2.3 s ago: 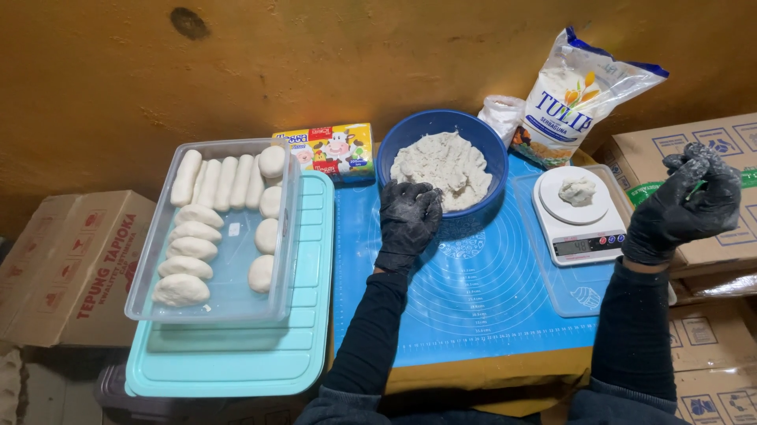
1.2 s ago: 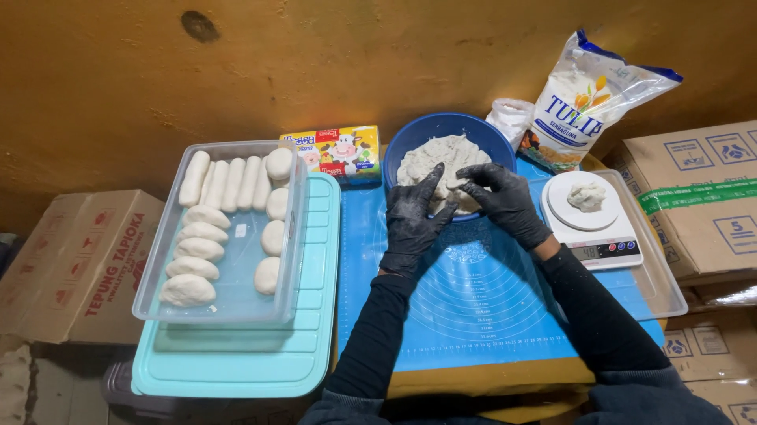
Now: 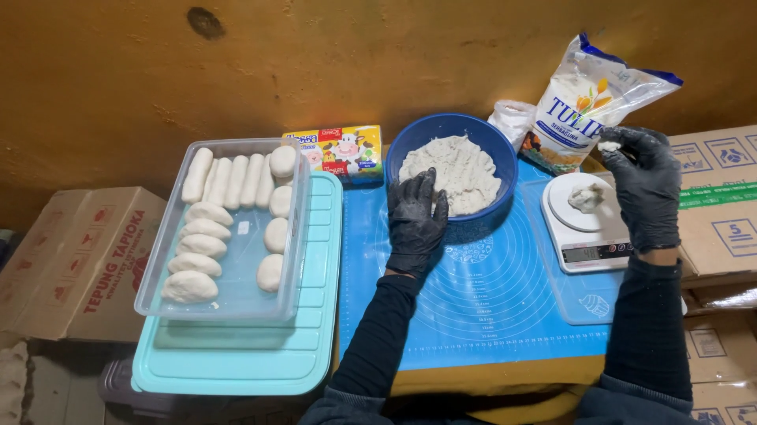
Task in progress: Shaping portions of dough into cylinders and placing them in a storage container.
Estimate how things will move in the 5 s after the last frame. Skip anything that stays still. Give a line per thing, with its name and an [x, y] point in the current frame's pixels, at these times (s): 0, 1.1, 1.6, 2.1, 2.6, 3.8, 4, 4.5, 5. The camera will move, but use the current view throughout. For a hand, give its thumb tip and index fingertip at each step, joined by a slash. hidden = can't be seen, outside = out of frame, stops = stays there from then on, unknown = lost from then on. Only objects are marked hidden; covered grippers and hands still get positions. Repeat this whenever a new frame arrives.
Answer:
small pinch of dough: [609, 146] [601, 183] hidden hidden hidden hidden hidden hidden hidden
right hand: [602, 147]/[609, 134] [604, 174]/[606, 167] [615, 162]/[614, 157] [626, 152]/[627, 150] [550, 165]/[552, 159] [505, 160]/[511, 153] [579, 161]/[591, 156] [601, 181]/[608, 174] [607, 179]/[609, 173]

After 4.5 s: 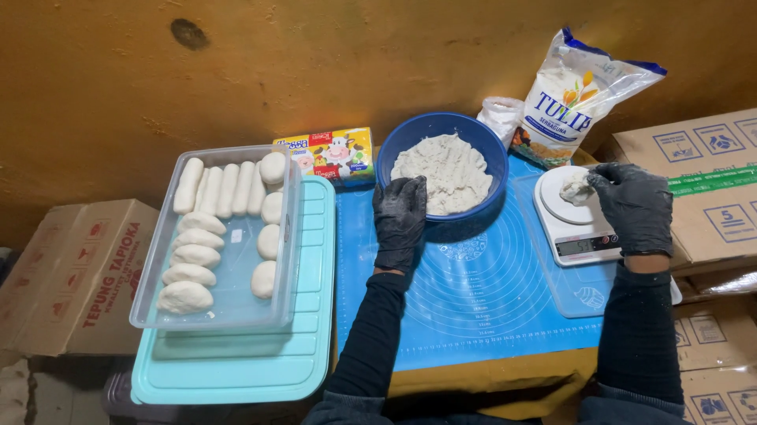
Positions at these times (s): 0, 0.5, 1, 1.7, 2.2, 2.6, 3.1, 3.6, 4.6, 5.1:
white dough portion: [576, 190] [576, 190] [576, 190] [576, 190] [576, 190] [569, 186] [594, 172] [486, 164] [423, 200] [410, 212]
left hand: [421, 189]/[422, 178] [421, 188]/[423, 179] [421, 188]/[423, 178] [421, 189]/[422, 178] [422, 188]/[423, 176] [428, 189]/[416, 171] [435, 199]/[435, 184] [435, 197]/[433, 176] [412, 197]/[395, 168] [407, 194]/[395, 164]
right hand: [591, 174]/[598, 167] [598, 172]/[599, 166] [594, 177]/[606, 173] [657, 145]/[663, 151] [588, 165]/[598, 147] [552, 199]/[567, 168] [583, 172]/[584, 156] [486, 151]/[481, 135] [426, 204]/[428, 170] [408, 205]/[418, 169]

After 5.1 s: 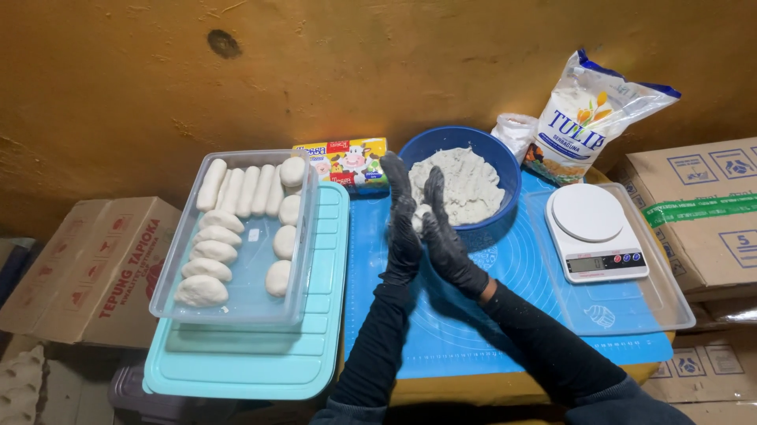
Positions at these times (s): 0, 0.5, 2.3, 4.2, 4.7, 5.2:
white dough portion: [421, 217] [451, 211] [469, 206] [444, 219] [390, 232] [447, 191]
left hand: [419, 200]/[408, 171] [461, 198]/[437, 163] [458, 212]/[452, 173] [445, 204]/[432, 165] [360, 185]/[348, 160] [377, 184]/[378, 159]
right hand: [420, 211]/[430, 177] [453, 205]/[456, 156] [468, 189]/[480, 148] [441, 186]/[452, 151] [383, 259]/[389, 209] [431, 211]/[448, 164]

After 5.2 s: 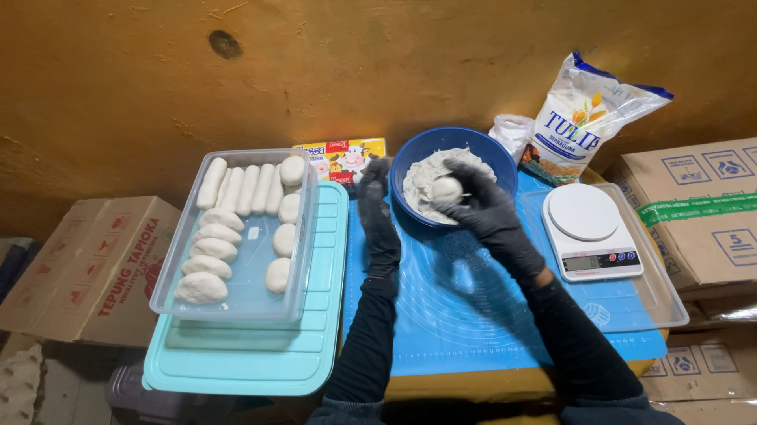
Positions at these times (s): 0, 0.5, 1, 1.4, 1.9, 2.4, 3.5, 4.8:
white dough portion: [446, 190] [603, 190] [585, 205] [582, 208] [582, 208] [578, 207] [482, 263] hidden
left hand: [376, 183]/[377, 159] [441, 206]/[436, 187] [443, 210]/[438, 209] [442, 209]/[436, 202] [442, 207]/[434, 195] [440, 207]/[429, 190] [430, 206]/[399, 176] [430, 242]/[419, 224]
right hand: [430, 209]/[446, 163] [583, 197]/[606, 169] [573, 209]/[596, 180] [634, 178]/[638, 177] [618, 187]/[630, 177] [573, 222]/[585, 187] [485, 271]/[474, 245] [433, 321]/[452, 263]

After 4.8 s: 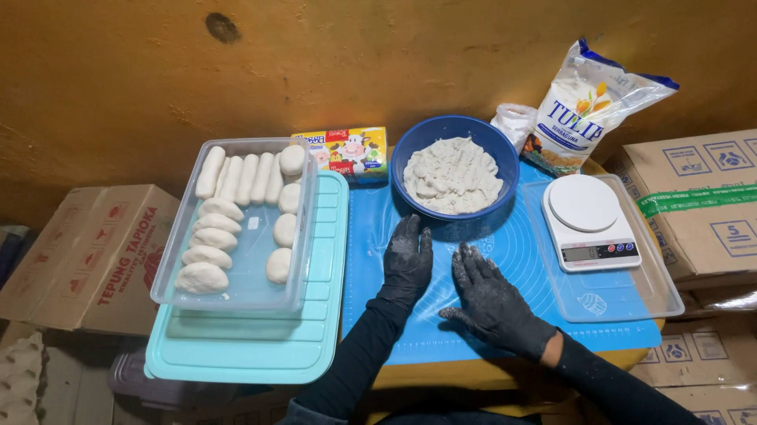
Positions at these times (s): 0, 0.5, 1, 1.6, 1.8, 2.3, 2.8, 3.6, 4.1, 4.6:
white dough portion: hidden hidden hidden [454, 259] [454, 258] [456, 257] [453, 260] [449, 273] [449, 273] [464, 265]
left hand: [429, 233]/[419, 215] [437, 243]/[436, 226] [420, 239]/[424, 230] [416, 234]/[422, 227] [415, 234]/[422, 227] [415, 234]/[422, 228] [414, 232]/[423, 227] [418, 232]/[426, 228] [421, 234]/[429, 228] [467, 272]/[453, 238]
right hand: [432, 312]/[451, 255] [435, 299]/[449, 247] [432, 279]/[447, 235] [434, 286]/[451, 239] [433, 321]/[449, 263] [434, 295]/[455, 235] [429, 299]/[451, 241] [425, 331]/[448, 264] [429, 326]/[448, 265] [476, 280]/[469, 250]

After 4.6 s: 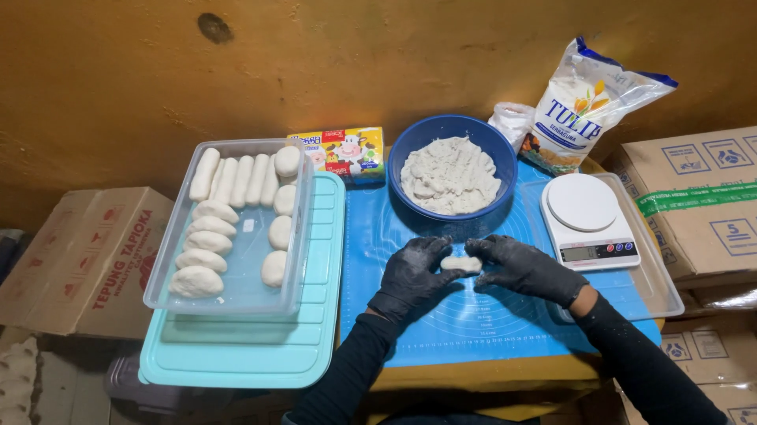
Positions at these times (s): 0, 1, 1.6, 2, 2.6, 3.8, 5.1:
white dough portion: [461, 264] [467, 254] [462, 257] [456, 261] [493, 270] hidden [490, 261]
left hand: [464, 272]/[450, 238] [464, 271]/[459, 241] [463, 269]/[458, 250] [429, 239]/[425, 227] [440, 252]/[427, 231] [440, 252]/[428, 232] [443, 256]/[435, 231]
right hand: [473, 280]/[465, 249] [479, 261]/[466, 238] [466, 282]/[454, 246] [460, 277]/[449, 251] [486, 284]/[504, 257] [449, 303]/[477, 250] [455, 290]/[501, 248]

